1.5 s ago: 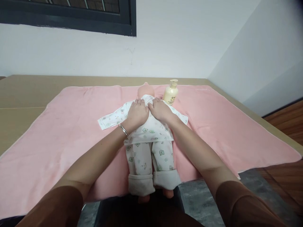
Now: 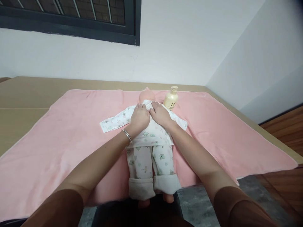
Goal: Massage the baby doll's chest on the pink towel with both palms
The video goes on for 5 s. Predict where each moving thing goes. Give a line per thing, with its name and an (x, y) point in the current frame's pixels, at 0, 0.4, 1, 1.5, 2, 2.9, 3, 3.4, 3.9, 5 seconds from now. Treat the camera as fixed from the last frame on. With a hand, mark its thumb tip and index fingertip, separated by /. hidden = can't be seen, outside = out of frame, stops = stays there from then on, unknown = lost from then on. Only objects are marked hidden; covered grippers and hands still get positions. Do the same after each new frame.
left hand: (148, 112)/(146, 107) (147, 110)/(142, 105) (147, 110)/(144, 107) (146, 110)/(145, 106) (147, 110)/(147, 108) (144, 107)/(144, 105) (144, 108)/(144, 105) (144, 109)/(146, 105) stops

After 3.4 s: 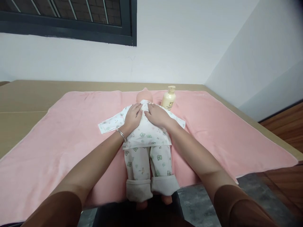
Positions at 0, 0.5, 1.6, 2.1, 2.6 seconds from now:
baby doll in white patterned pajamas: (147, 143) (146, 143) (144, 144) (148, 141) (156, 132)
left hand: (141, 110)/(144, 105) (139, 111)/(140, 106) (140, 111)/(141, 106) (138, 100)/(137, 103) (157, 75)/(163, 81)
right hand: (145, 111)/(146, 107) (146, 107)/(146, 101) (143, 111)/(143, 104) (157, 108)/(154, 102) (164, 82)/(163, 87)

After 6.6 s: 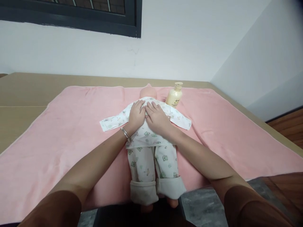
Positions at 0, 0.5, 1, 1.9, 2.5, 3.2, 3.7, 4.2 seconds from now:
right hand: (147, 114)/(146, 105) (148, 113)/(144, 105) (150, 110)/(152, 102) (148, 111)/(153, 102) (149, 112)/(149, 103) (151, 108)/(154, 99) (153, 106)/(153, 100) (153, 109)/(153, 101)

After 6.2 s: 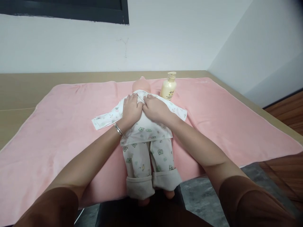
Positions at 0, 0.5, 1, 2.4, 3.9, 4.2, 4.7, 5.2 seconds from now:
right hand: (144, 104)/(144, 99) (144, 102)/(147, 93) (144, 105)/(145, 99) (144, 102)/(147, 95) (143, 103)/(146, 94) stops

